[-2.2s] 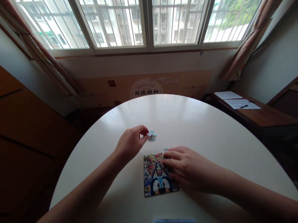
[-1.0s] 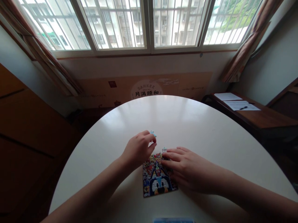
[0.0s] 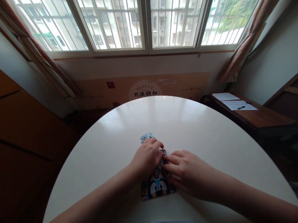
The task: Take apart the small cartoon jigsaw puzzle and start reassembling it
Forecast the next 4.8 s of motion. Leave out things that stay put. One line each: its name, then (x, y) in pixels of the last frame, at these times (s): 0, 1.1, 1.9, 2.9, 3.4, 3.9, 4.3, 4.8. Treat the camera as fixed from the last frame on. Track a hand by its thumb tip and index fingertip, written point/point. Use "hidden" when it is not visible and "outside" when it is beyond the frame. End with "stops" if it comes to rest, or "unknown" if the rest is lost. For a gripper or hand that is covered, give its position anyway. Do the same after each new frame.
small cartoon jigsaw puzzle: (157, 177) (157, 177) (165, 168) (166, 169) stops
small jigsaw piece: hidden hidden (152, 152) (153, 153) (143, 134) hidden hidden hidden
left hand: (160, 151)/(163, 151) (143, 137)/(143, 134) (146, 150)/(147, 152) (151, 153)/(153, 155) (139, 134)/(143, 134) (141, 136)/(144, 136) (147, 140)/(149, 141) (154, 151)/(156, 156)
right hand: (170, 179)/(164, 174) (171, 181)/(161, 172) (175, 169)/(172, 167) (170, 182)/(156, 166) stops

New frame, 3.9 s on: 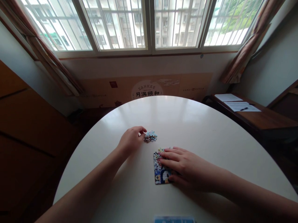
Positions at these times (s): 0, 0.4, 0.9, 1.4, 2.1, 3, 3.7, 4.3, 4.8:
small cartoon jigsaw puzzle: (169, 166) (169, 166) (169, 166) (169, 166) (169, 166) (168, 168) (161, 169) stops
small jigsaw piece: (160, 151) (160, 151) (160, 150) (160, 150) (148, 132) hidden hidden hidden hidden
small jigsaw piece: hidden hidden hidden hidden hidden hidden (160, 151) (161, 151) (146, 130)
left hand: (144, 134)/(146, 133) (150, 137)/(152, 139) (157, 148)/(159, 153) (158, 148)/(160, 150) (145, 131)/(147, 130) (153, 140)/(155, 142) (157, 150)/(159, 153) (157, 152)/(159, 153) (143, 132)/(144, 133)

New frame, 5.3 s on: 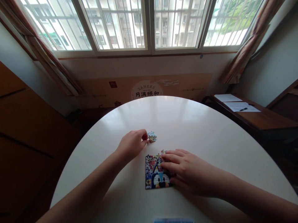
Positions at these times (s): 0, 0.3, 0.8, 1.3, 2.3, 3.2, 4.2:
small cartoon jigsaw puzzle: (160, 171) (160, 171) (157, 171) (156, 170) (156, 171) (158, 172) (166, 170)
small jigsaw piece: hidden hidden hidden (162, 152) (161, 151) (158, 146) (163, 150)
small jigsaw piece: hidden hidden hidden (165, 152) (165, 152) (163, 146) (168, 152)
left hand: (147, 140)/(146, 142) (144, 137)/(144, 138) (155, 145)/(155, 146) (160, 152)/(161, 153) (157, 150)/(160, 151) (157, 146)/(158, 147) (163, 151)/(163, 152)
right hand: (173, 180)/(160, 169) (173, 180)/(161, 169) (170, 179)/(158, 167) (170, 175)/(165, 172) (169, 175)/(167, 175) (171, 172)/(169, 173) (172, 154)/(172, 155)

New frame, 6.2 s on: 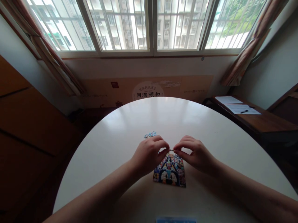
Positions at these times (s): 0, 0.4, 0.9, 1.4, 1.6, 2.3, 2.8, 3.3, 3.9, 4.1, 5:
small jigsaw piece: (170, 150) (164, 142) (149, 136) hidden hidden hidden hidden hidden hidden hidden hidden
small jigsaw piece: hidden (159, 153) (159, 153) (159, 153) (159, 153) (161, 155) (162, 155) (163, 154) (163, 151) (150, 136) hidden
left hand: (168, 150)/(169, 152) (160, 142)/(161, 144) (148, 135)/(148, 138) (157, 143)/(158, 146) (160, 153)/(161, 152) (159, 157)/(160, 155) (160, 155)/(161, 155) (160, 153)/(163, 154) (160, 150)/(162, 154) (149, 137)/(150, 138) (140, 142)/(140, 142)
right hand: (175, 152)/(174, 152) (177, 149)/(173, 146) (178, 154)/(173, 155) (177, 155)/(172, 157) (179, 151)/(173, 152) (173, 167)/(166, 167) stops

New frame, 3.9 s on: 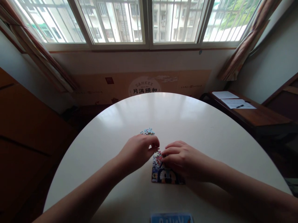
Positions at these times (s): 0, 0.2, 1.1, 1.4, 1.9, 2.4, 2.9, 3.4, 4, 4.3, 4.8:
small cartoon jigsaw puzzle: (167, 168) (167, 168) (167, 168) (167, 168) (167, 168) (167, 168) (167, 168) (167, 168) (163, 168) (162, 168) (159, 167)
small jigsaw piece: (158, 149) (144, 133) hidden hidden hidden hidden hidden hidden hidden hidden hidden
small jigsaw piece: hidden (160, 153) (160, 153) (160, 153) (160, 152) (160, 153) (146, 135) hidden hidden hidden hidden
left hand: (155, 148)/(157, 151) (144, 134)/(145, 135) (135, 139)/(135, 140) (137, 140)/(137, 142) (158, 152)/(158, 153) (157, 154)/(159, 154) (145, 136)/(147, 137) (138, 136)/(140, 138) (149, 137)/(150, 139) (155, 150)/(156, 151) (157, 153)/(159, 153)
right hand: (168, 166)/(160, 164) (168, 165)/(160, 165) (168, 166)/(161, 165) (167, 166)/(161, 165) (167, 166)/(162, 165) (169, 168)/(163, 166) (168, 168)/(159, 164) (168, 168)/(160, 165) (170, 172)/(157, 161) (170, 172)/(166, 165) (172, 174)/(165, 167)

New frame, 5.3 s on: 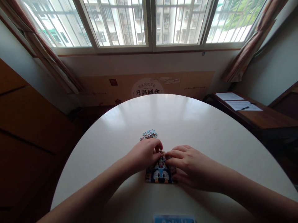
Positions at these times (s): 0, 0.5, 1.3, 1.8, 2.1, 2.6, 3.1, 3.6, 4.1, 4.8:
small cartoon jigsaw puzzle: (161, 168) (161, 168) (161, 168) (161, 168) (158, 169) (156, 168) (156, 168) stops
small jigsaw piece: (162, 152) (161, 152) (140, 131) hidden hidden hidden hidden hidden hidden hidden
small jigsaw piece: hidden hidden hidden hidden (160, 154) (160, 152) (159, 152) (147, 134) hidden hidden
left hand: (159, 154)/(161, 153) (160, 153)/(162, 153) (138, 130)/(140, 131) (140, 135)/(141, 135) (146, 135)/(147, 136) (158, 152)/(160, 154) (157, 153)/(159, 153) (147, 135)/(149, 136) (140, 134)/(142, 134) (161, 150)/(164, 151)
right hand: (175, 176)/(167, 169) (174, 173)/(167, 169) (174, 173)/(166, 170) (173, 172)/(166, 169) (174, 173)/(162, 166) (171, 172)/(161, 165) (171, 172)/(160, 164) (171, 172)/(161, 165) (172, 173)/(161, 165) (170, 172)/(168, 172)

